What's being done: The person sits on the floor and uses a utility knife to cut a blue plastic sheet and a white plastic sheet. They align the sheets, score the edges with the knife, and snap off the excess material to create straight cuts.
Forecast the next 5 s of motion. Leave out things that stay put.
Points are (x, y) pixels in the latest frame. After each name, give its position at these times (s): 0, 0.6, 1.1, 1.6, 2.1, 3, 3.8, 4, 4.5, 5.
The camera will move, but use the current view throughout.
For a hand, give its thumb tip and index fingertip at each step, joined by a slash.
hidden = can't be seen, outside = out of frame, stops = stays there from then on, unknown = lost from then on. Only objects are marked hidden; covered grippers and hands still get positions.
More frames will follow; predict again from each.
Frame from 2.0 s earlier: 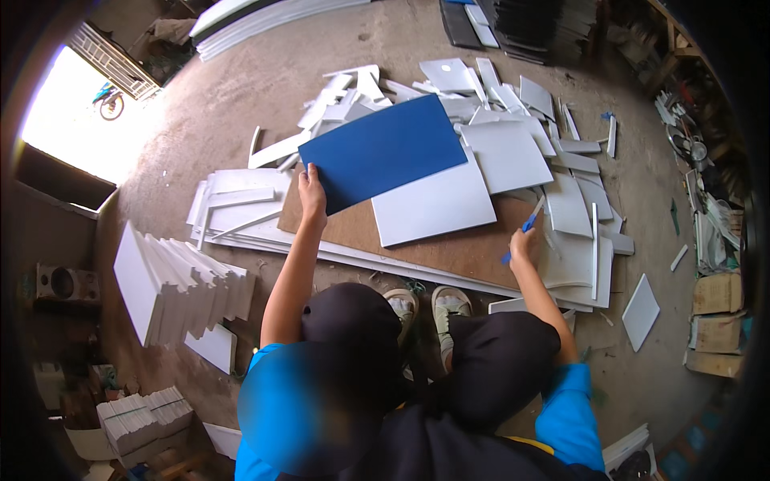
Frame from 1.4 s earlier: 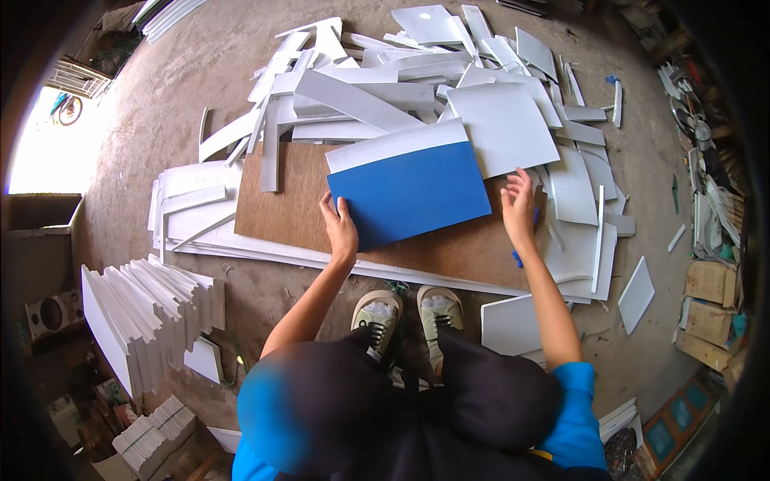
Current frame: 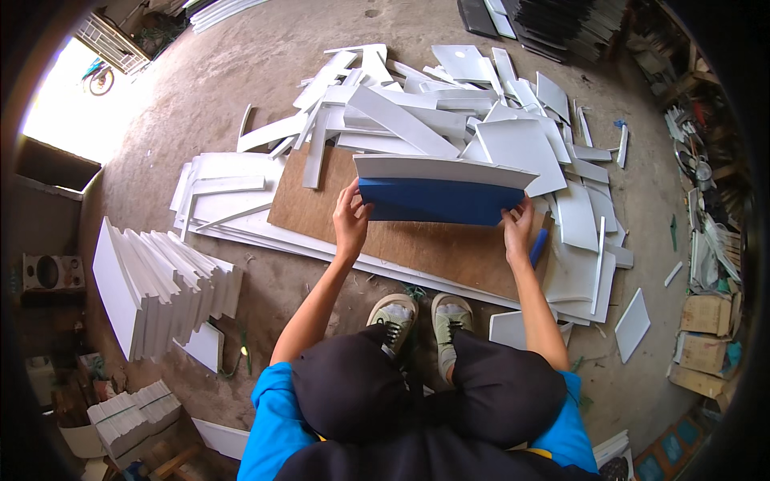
blue plastic sheet: (438, 202) (436, 209) (435, 206) (430, 133) (435, 184) (431, 189) (431, 191) (432, 190) (429, 194) (442, 191)
white plastic sheets: (443, 177) (439, 190) (439, 184) (468, 92) (479, 171) (466, 179) (461, 182) (462, 181) (457, 183) (470, 183)
left hand: (370, 206)/(361, 179) (372, 213)/(366, 195) (371, 212)/(366, 194) (348, 141)/(334, 128) (395, 176)/(382, 152) (398, 183)/(368, 145) unknown
right hand: (503, 211)/(521, 192) (493, 218)/(509, 200) (495, 217)/(508, 200) (506, 195)/(520, 173) (529, 198)/(555, 174) (493, 180)/(522, 160) (479, 170)/(487, 148) (475, 169)/(483, 146) (457, 177)/(465, 143) (480, 168)/(481, 142)

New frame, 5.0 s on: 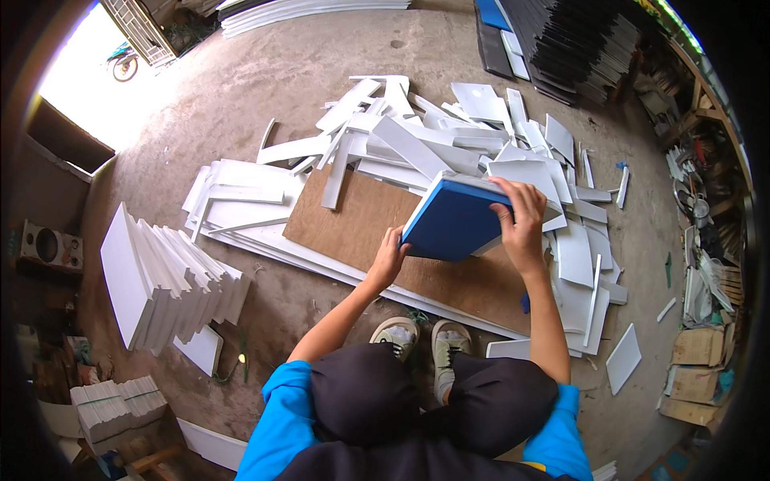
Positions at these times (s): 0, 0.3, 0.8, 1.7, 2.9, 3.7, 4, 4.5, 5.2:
blue plastic sheet: (455, 221) (474, 217) (432, 259) (433, 244) (434, 243) (432, 241) (433, 242) (431, 246) (432, 250)
white plastic sheets: (479, 216) (493, 235) (454, 263) (456, 249) (458, 249) (454, 249) (454, 251) (450, 257) (448, 258)
left hand: (409, 243)/(406, 224) (422, 243)/(418, 216) (403, 280)/(395, 258) (392, 267)/(385, 246) (403, 307)/(399, 269) (443, 310)/(446, 263) (451, 311)/(448, 264) (450, 206)/(439, 184) (449, 213)/(438, 190)
right hand: (492, 203)/(495, 180) (521, 186)/(525, 171) (456, 256)/(471, 235) (454, 249)/(469, 223) (453, 250)/(475, 218) (450, 250)/(472, 219) (450, 251)/(471, 220) (452, 254)/(471, 223) (448, 322)/(458, 272)

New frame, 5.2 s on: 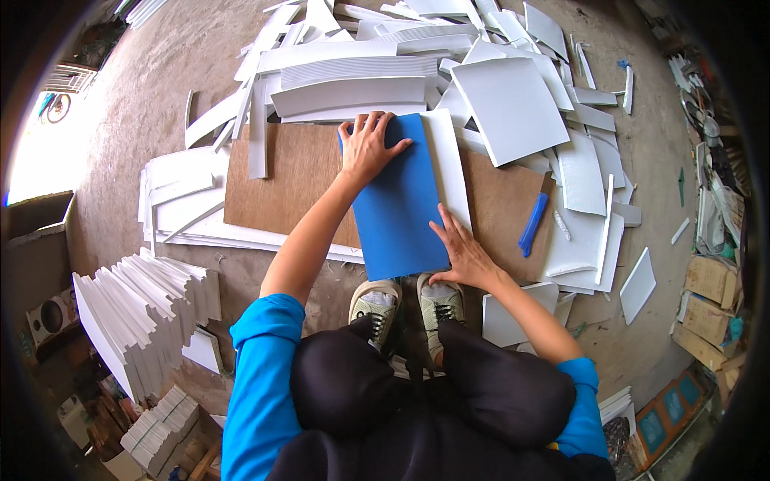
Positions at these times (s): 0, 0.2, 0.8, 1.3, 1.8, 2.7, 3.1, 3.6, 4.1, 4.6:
blue utility knife: (534, 221) (534, 221) (534, 221) (538, 212) (480, 184) (447, 176) (446, 176) (438, 177) (414, 138) (406, 137)
left hand: (410, 143)/(390, 116) (410, 143)/(390, 117) (407, 149)/(391, 119) (408, 149)/(395, 116) (404, 151)/(393, 123) (392, 149)/(383, 119) (390, 148)/(379, 118) (392, 145)/(379, 119) (393, 129)/(378, 120) (391, 128)/(378, 121)
right hand: (432, 280)/(433, 220) (436, 273)/(433, 221) (435, 278)/(430, 229) (526, 213)/(551, 198) (483, 174)/(470, 187) (444, 160)/(446, 185) (443, 161)/(443, 183) (435, 175)/(428, 168) (409, 135)/(419, 133) (403, 132)/(412, 132)

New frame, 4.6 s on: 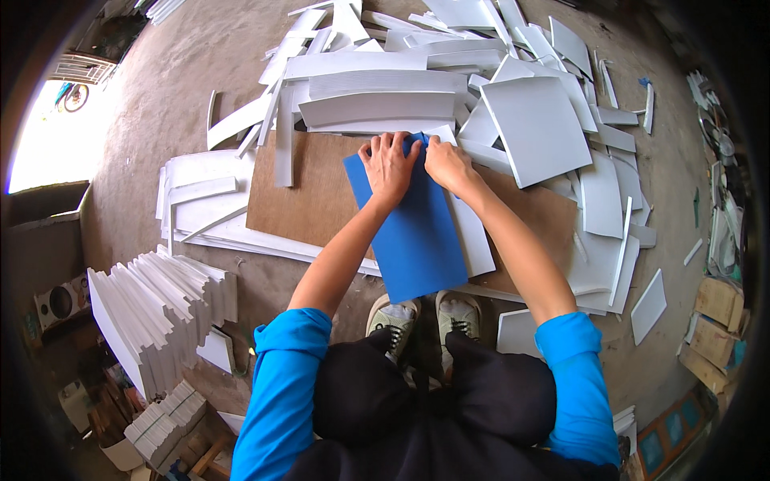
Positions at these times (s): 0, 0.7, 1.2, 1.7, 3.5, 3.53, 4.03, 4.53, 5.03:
blue utility knife: (432, 154) (483, 264) (460, 205) (463, 197) (491, 260) (488, 242) (443, 166) (483, 291) (481, 286)
left hand: (417, 144)/(404, 135) (379, 136)/(360, 120) (399, 232)/(358, 213) (400, 230)/(371, 206) (420, 187)/(415, 160) (421, 187)/(415, 160) (422, 194)/(417, 164) (422, 189)/(415, 163) (445, 282)/(453, 252)
right hand: (429, 148)/(437, 148) (482, 264)/(488, 262) (444, 209)/(461, 196) (444, 204)/(461, 189) (480, 248)/(485, 246) (477, 232)/(483, 230) (424, 155)/(434, 144) (471, 272)/(475, 268) (469, 266)/(471, 260)

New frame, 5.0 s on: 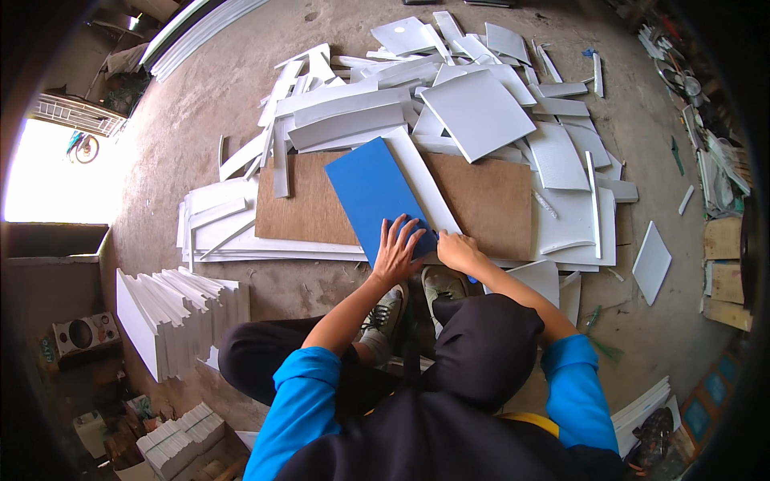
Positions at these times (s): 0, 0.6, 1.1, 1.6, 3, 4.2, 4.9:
blue plastic sheet: (380, 202) (377, 193) (377, 192) (378, 192) (376, 193) (373, 187) (373, 198)
white plastic sheets: (409, 190) (409, 190) (409, 190) (409, 190) (409, 190) (409, 190) (396, 178)
blue utility knife: (455, 256) (400, 150) (398, 151) (455, 256) (395, 153) (458, 262) (440, 199)
left hand: (423, 260)/(423, 229) (421, 251)/(410, 211) (422, 250)/(411, 210) (420, 246)/(410, 208) (423, 252)/(410, 212) (420, 238)/(405, 201) (368, 215)/(328, 206)
right hand: (442, 243)/(445, 240) (388, 142)/(396, 140) (390, 147)/(392, 150) (441, 241)/(447, 238) (386, 145)/(390, 143) (450, 254)/(454, 247) (427, 195)/(435, 190)

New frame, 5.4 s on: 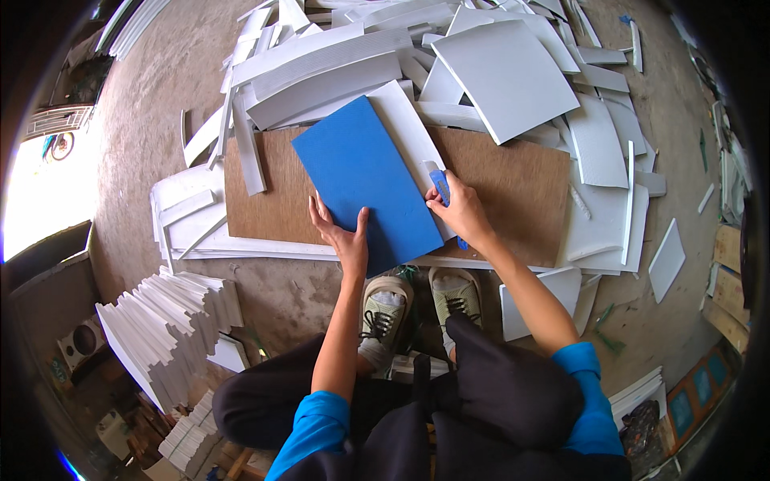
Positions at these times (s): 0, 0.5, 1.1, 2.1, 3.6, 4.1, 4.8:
blue plastic sheet: (367, 183) (368, 183) (376, 191) (375, 192) (359, 192) (328, 176) (318, 204)
white plastic sheets: (398, 167) (400, 168) (403, 172) (407, 170) (385, 158) (376, 152) outside
blue utility knife: (445, 198) (448, 187) (395, 123) (456, 245) (472, 244) (425, 99) hidden
left hand: (367, 209)/(310, 199) (356, 201)/(314, 188) (359, 98)/(355, 100) (354, 94)/(352, 103) (302, 108)/(304, 114) (292, 51)/(295, 61) (204, 46)/(175, 36)
right hand: (431, 202)/(438, 191) (435, 179)/(443, 174) (392, 118)/(394, 106) (446, 235)/(453, 230) (469, 237)/(473, 230) (374, 101)/(399, 71) unknown

